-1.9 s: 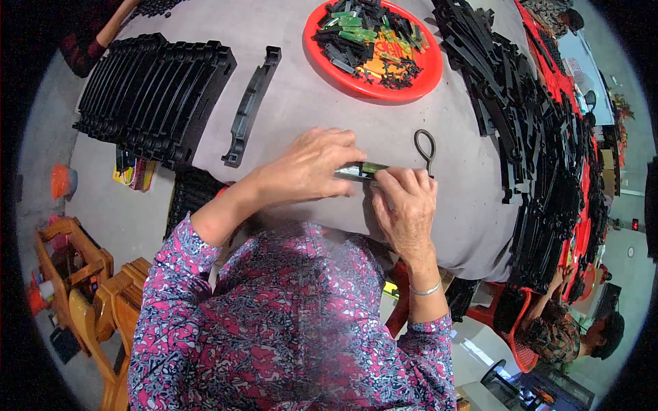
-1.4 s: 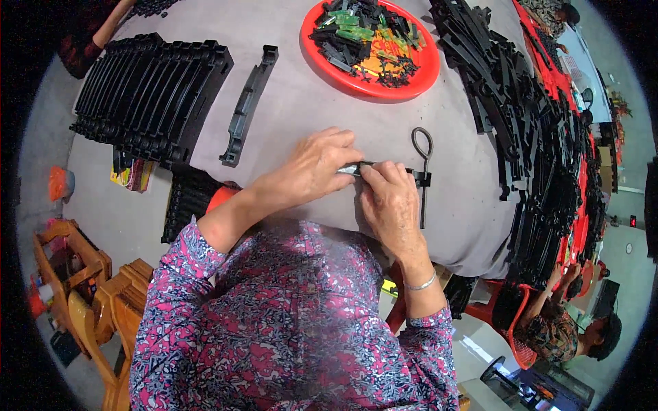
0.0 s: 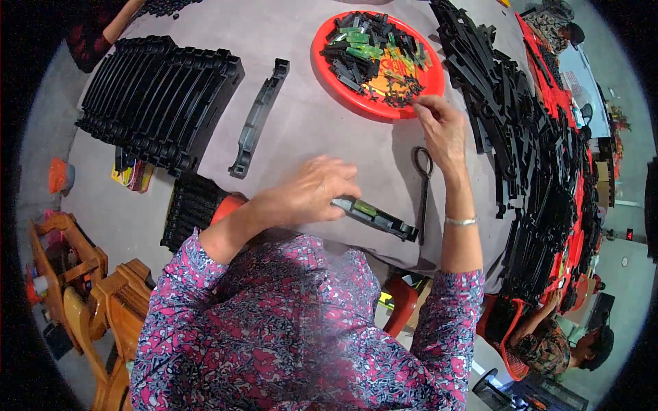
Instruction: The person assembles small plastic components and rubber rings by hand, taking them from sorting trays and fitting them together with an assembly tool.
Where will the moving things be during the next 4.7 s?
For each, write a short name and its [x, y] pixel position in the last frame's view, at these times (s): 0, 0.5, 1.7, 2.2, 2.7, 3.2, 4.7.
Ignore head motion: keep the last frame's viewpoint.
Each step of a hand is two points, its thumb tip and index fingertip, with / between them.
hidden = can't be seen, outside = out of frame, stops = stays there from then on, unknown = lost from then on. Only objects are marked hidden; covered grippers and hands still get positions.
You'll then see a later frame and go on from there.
small flat black plastic insert: hidden hidden [382, 168] [383, 189] [380, 212] [376, 210] [370, 209]
left hand: [338, 211]/[352, 198] [340, 213]/[355, 199] [372, 169]/[377, 165] [372, 199]/[384, 171] [353, 223]/[358, 205] [356, 224]/[361, 203] [339, 222]/[360, 212]
right hand: [417, 108]/[417, 103] [369, 88]/[370, 83] [387, 180]/[391, 169] [396, 194]/[398, 190] [391, 213]/[391, 214] [389, 210]/[389, 211] [389, 208]/[394, 202]

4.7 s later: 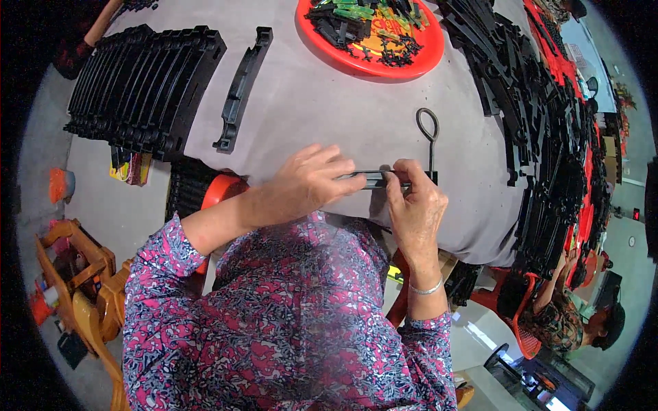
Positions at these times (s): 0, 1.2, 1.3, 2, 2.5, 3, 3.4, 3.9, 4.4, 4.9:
long black plastic housing: [364, 180] [370, 181] [369, 180] [372, 180] [372, 176] [382, 178] stops
metal rod tool with loop handle: [432, 151] [490, 152] [487, 150] [454, 161] [438, 175] [453, 167] [448, 167] [444, 168] [452, 168] [450, 168]
left hand: [339, 193]/[360, 181] [337, 191]/[360, 181] [337, 191]/[360, 180] [347, 189]/[376, 178] stops
right hand: [391, 174]/[397, 168] [498, 141]/[493, 128] [503, 141]/[487, 133] [482, 148]/[447, 169] [467, 170]/[421, 181] [486, 156]/[439, 175] [483, 154]/[434, 174] [478, 159]/[427, 176] [484, 156]/[438, 174] [485, 156]/[436, 174]

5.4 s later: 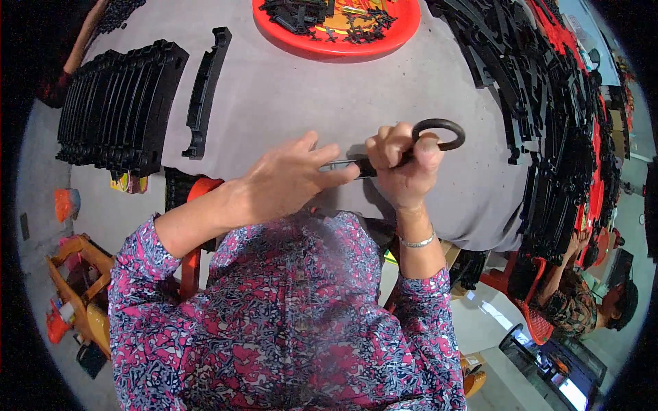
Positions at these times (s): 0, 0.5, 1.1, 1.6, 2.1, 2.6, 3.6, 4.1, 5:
long black plastic housing: [350, 167] [353, 166] [352, 166] [352, 162] [353, 163] [351, 165] [351, 161] [353, 156] [355, 153]
metal rod tool with loop handle: [412, 150] [448, 144] [428, 152] [415, 156] [441, 144] [438, 142] [431, 140] [393, 188] [451, 155]
left hand: [313, 185]/[355, 172] [315, 189]/[357, 168] [317, 186]/[356, 170] [315, 184]/[353, 168] [315, 187]/[354, 165] [313, 181]/[352, 165] [322, 169]/[349, 157] [334, 135]/[370, 117] [355, 215]/[361, 166]
right hand: [434, 135]/[398, 160] [488, 128]/[436, 155] [467, 143]/[411, 164] [443, 146]/[397, 164] [478, 130]/[428, 155] [473, 125]/[425, 150] [424, 121]/[415, 139] [386, 176]/[382, 198] [508, 144]/[451, 165]

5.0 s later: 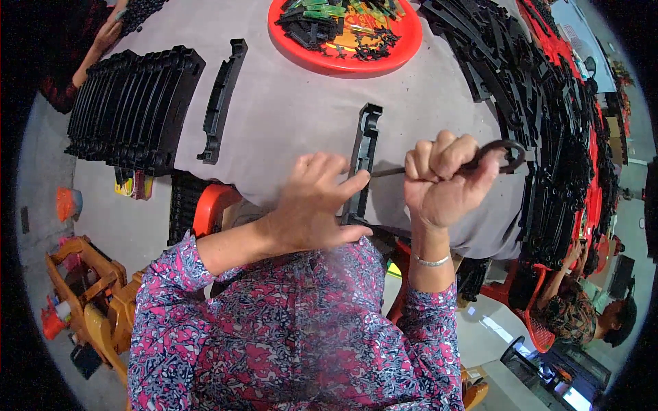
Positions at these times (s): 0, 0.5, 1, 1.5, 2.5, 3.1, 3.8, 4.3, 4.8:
metal rod tool with loop handle: [452, 164] [415, 146] [446, 127] [447, 127] [442, 128] [435, 131] [445, 138] [448, 138] [449, 143]
left hand: [361, 224]/[367, 176] [353, 220]/[362, 179] [347, 215]/[368, 172] [346, 214]/[369, 172] [344, 207]/[371, 169] [344, 203]/[375, 167] [343, 185]/[363, 170] [354, 184]/[376, 170] [357, 184]/[380, 169]
right hand: [504, 152]/[453, 173] [435, 121]/[406, 148] [474, 100]/[440, 138] [472, 100]/[440, 135] [462, 104]/[431, 138] [456, 109]/[427, 142] [473, 117]/[436, 151] stops

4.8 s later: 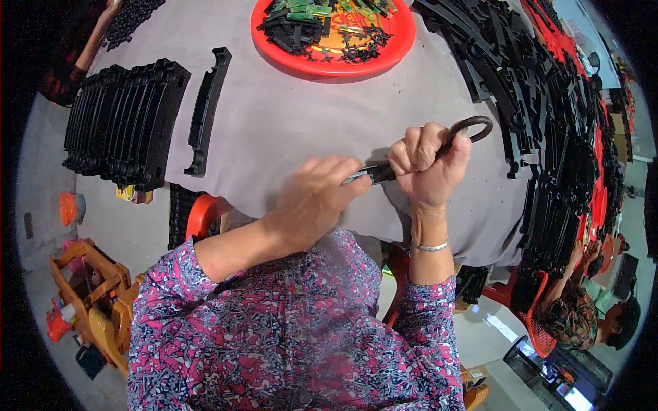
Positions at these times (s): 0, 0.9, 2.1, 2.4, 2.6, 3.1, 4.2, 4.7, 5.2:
long black plastic housing: [358, 178] [355, 178] [354, 177] [354, 176] [356, 174] [347, 180] stops
metal rod tool with loop handle: [441, 150] [433, 142] [440, 145] [438, 142] [441, 140] [452, 171] [437, 169] stops
left hand: [345, 194]/[368, 178] [343, 195]/[362, 180] [343, 194]/[358, 180] [341, 190]/[359, 179] [342, 188]/[358, 178] [329, 197]/[342, 164] [327, 191]/[333, 169] [332, 189]/[337, 172] [330, 194]/[329, 177]
right hand: [469, 127]/[427, 162] [457, 120]/[419, 157] [464, 125]/[424, 157] [464, 123]/[424, 154] [470, 118]/[432, 150] [471, 136]/[459, 148] [358, 187]/[359, 177] [362, 186]/[363, 175] [369, 186]/[379, 168]

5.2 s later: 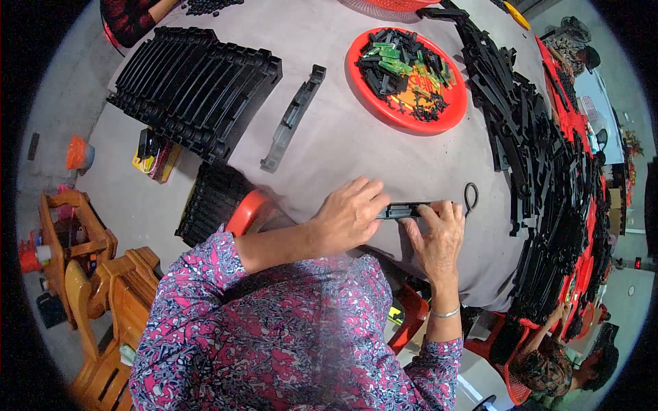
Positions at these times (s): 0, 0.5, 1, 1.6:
long black plastic housing: [389, 212] [389, 211] [317, 126] [308, 120]
left hand: [374, 221]/[380, 207] [375, 219]/[385, 203] [312, 151]/[309, 125] [304, 151]/[288, 108]
right hand: [408, 222]/[420, 209] [404, 220]/[417, 209] [386, 198]/[390, 192] [375, 199]/[376, 196]

